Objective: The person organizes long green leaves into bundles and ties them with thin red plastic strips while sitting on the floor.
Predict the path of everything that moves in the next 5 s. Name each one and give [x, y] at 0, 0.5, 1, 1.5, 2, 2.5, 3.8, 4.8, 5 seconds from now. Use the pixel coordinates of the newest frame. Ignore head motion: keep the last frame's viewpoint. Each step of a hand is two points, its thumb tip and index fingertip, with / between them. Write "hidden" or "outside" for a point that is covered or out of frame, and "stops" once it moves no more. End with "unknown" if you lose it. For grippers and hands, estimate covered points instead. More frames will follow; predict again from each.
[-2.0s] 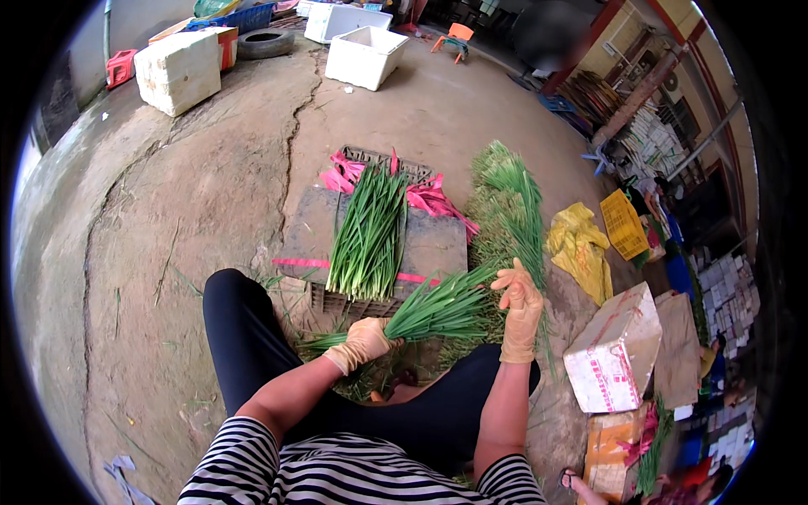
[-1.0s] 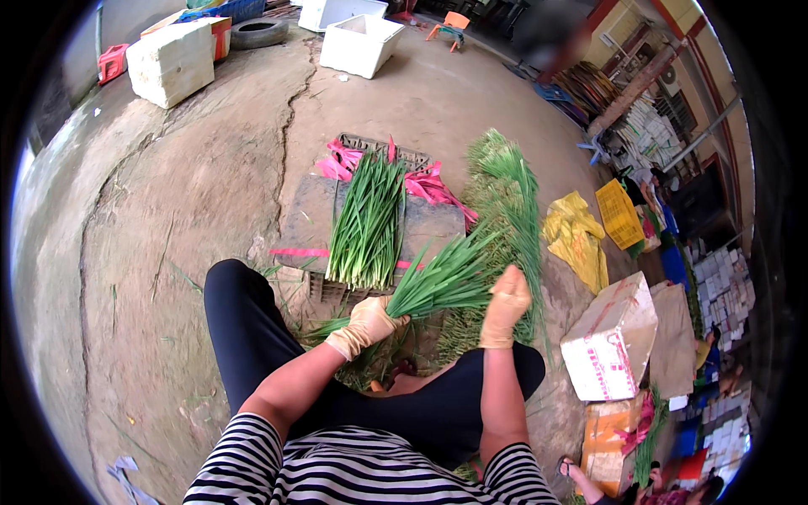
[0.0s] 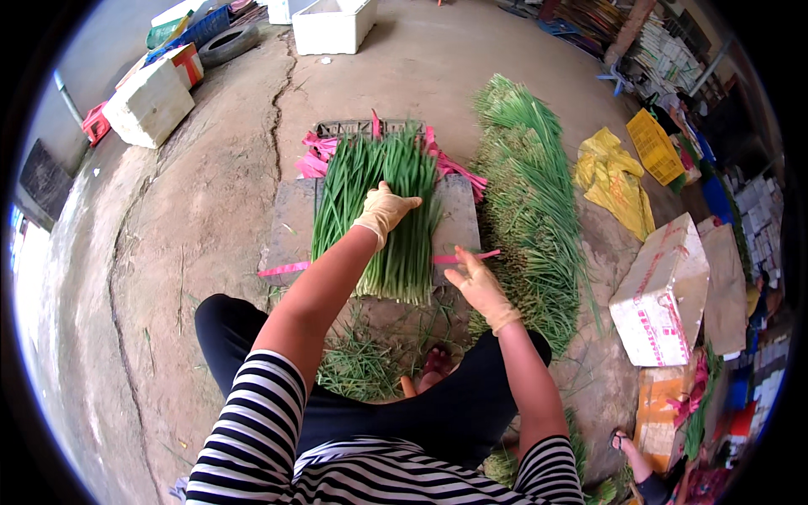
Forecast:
large bunch of sorted green leaves: [347, 208] [360, 205] [362, 208] [363, 207] [366, 209] [367, 209] [371, 210] [375, 216] [381, 212]
left hand: [418, 203]/[382, 181] [331, 256]/[331, 251] [339, 259]/[336, 250] [333, 240]/[330, 235] [332, 234]/[325, 231] [332, 224]/[328, 223] [332, 259]/[323, 253] [335, 213]/[322, 229] [371, 215]/[362, 225]
right hand: [452, 273]/[462, 249] [372, 269]/[373, 261] [364, 276]/[369, 270] [362, 275]/[368, 271] [338, 294]/[337, 276] [337, 289]/[336, 269] [339, 276]/[347, 256] [444, 206]/[449, 228] [401, 203]/[415, 217]

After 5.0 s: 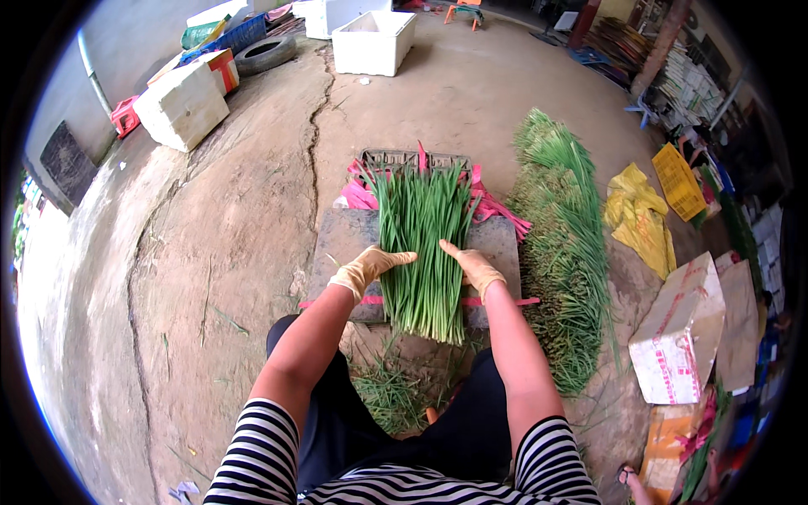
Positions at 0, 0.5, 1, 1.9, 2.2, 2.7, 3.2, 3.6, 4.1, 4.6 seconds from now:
large bunch of sorted green leaves: [424, 250] [421, 248] [460, 182] [421, 255] [429, 265] [421, 257] stops
left hand: [416, 254]/[402, 261] [430, 269]/[420, 249] [461, 254]/[422, 164] [439, 255]/[397, 223] [423, 260]/[378, 227] [431, 259]/[415, 218] [427, 312]/[429, 259] [433, 312]/[427, 259] [451, 320]/[452, 279] [441, 317]/[448, 285]
right hand: [445, 243]/[454, 255] [416, 251]/[411, 250] [435, 226]/[449, 184] [427, 216]/[422, 225] [481, 247]/[493, 230] [552, 397]/[548, 394] [501, 323]/[499, 318] [450, 339]/[462, 336] [459, 325]/[457, 327] [450, 328]/[451, 334]

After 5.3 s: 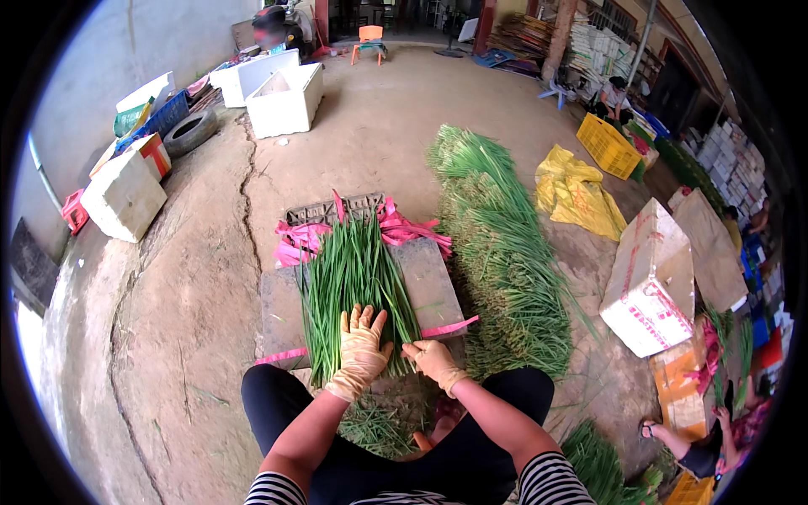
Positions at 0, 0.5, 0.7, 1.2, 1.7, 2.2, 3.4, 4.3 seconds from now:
left hand: [390, 345]/[383, 311] [390, 340]/[397, 320] [390, 345]/[393, 333] [385, 346]/[392, 334] [394, 343]/[396, 318] [388, 344]/[390, 322] [453, 268]/[452, 230] [476, 252]/[473, 243]
right hand: [403, 347]/[406, 352] [394, 354]/[400, 355] [392, 373]/[401, 370] [504, 429]/[499, 414] [489, 263]/[497, 223] [470, 254]/[471, 227] [483, 233]/[490, 221] [493, 243]/[498, 229]

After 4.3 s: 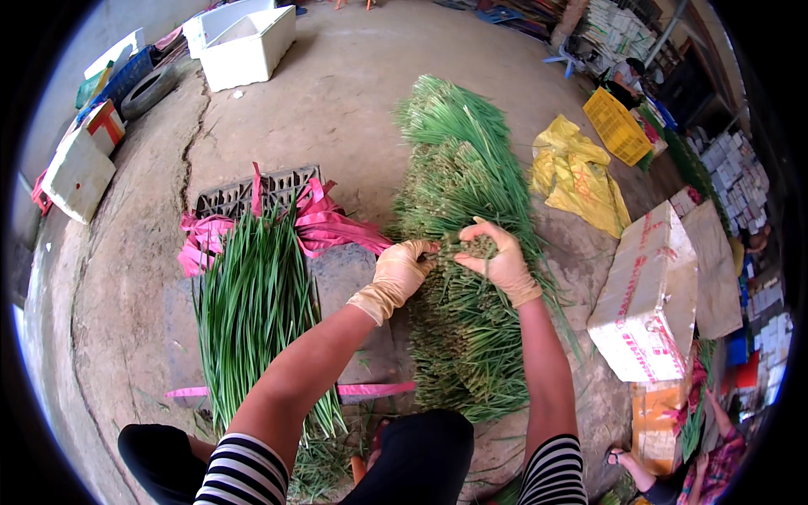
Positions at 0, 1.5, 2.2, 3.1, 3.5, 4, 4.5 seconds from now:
handful of untrimmed green leaves: [480, 246] [507, 244] [488, 248] [567, 256] [662, 268] [579, 327] [566, 372]
left hand: [433, 264]/[431, 249] [447, 282]/[445, 224] [457, 238]/[460, 216] [450, 272]/[458, 241] [449, 282]/[455, 250] [498, 390]/[509, 372] [417, 394]/[418, 392]
right hand: [459, 260]/[469, 238] [483, 242]/[497, 232] [466, 249]/[480, 224] [656, 239]/[672, 227] [764, 295]/[766, 273] [721, 328]/[728, 296] [732, 364]/[739, 324]

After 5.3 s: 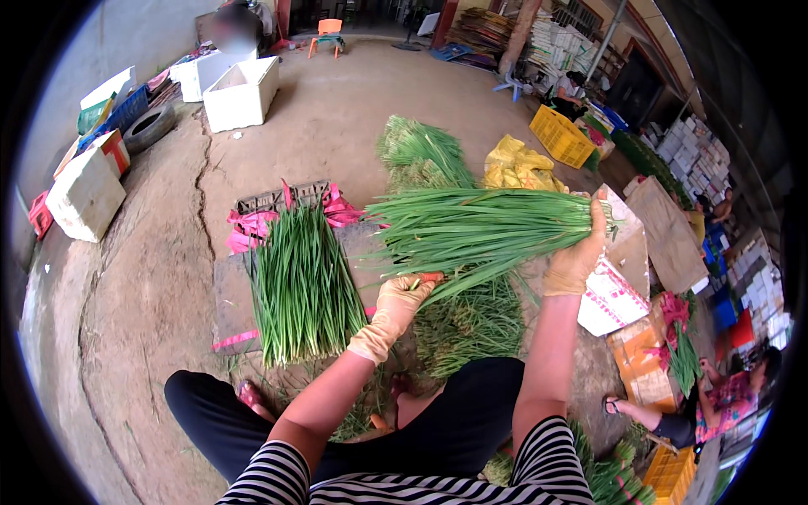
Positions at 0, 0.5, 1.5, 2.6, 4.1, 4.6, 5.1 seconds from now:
handful of untrimmed green leaves: [492, 230] [496, 236] [525, 248] [462, 305] [427, 320] [426, 285] [405, 284]
leaf bundle tied with red strip: hidden hidden hidden hidden [573, 481] [556, 478] [557, 480]
left hand: [434, 283]/[437, 277] [439, 288]/[436, 286] [412, 272]/[416, 277] [403, 220]/[428, 224] [400, 302]/[460, 339] [426, 302]/[477, 327] [430, 311]/[476, 330]
right hand: [597, 203]/[597, 190] [603, 211]/[602, 197] [628, 236]/[629, 223] [484, 257]/[493, 238] [556, 446]/[599, 445] [543, 472]/[573, 481] [550, 476]/[562, 491]

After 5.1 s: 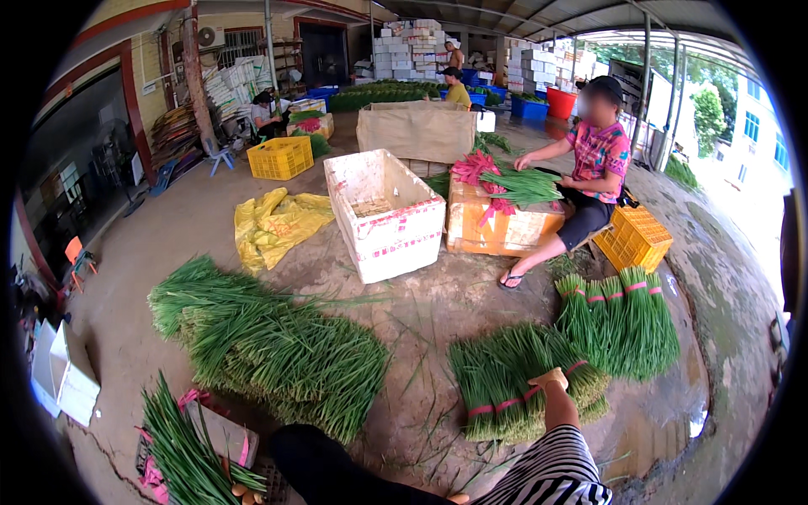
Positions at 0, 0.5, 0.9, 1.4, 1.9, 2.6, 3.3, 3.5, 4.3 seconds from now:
handful of untrimmed green leaves: [192, 454] [191, 475] [186, 478] [186, 485] [206, 476] [212, 461] stops
leaf bundle tied with red strip: [538, 379] [538, 345] [531, 247] [538, 267] [532, 380] stops
left hand: [224, 452]/[271, 426] [230, 460]/[272, 432] [233, 464]/[272, 434] [235, 478]/[267, 446] [223, 500]/[244, 465] [225, 492]/[240, 458] [224, 491]/[236, 458] [225, 491]/[236, 459] [226, 500]/[229, 466]
right hand: [529, 383]/[557, 374] [540, 353]/[557, 349] [539, 273]/[544, 266] [550, 281]/[551, 278] [540, 375]/[553, 376] [530, 373]/[536, 366] [525, 377]/[532, 369] [524, 375]/[531, 368] [536, 360]/[537, 364]

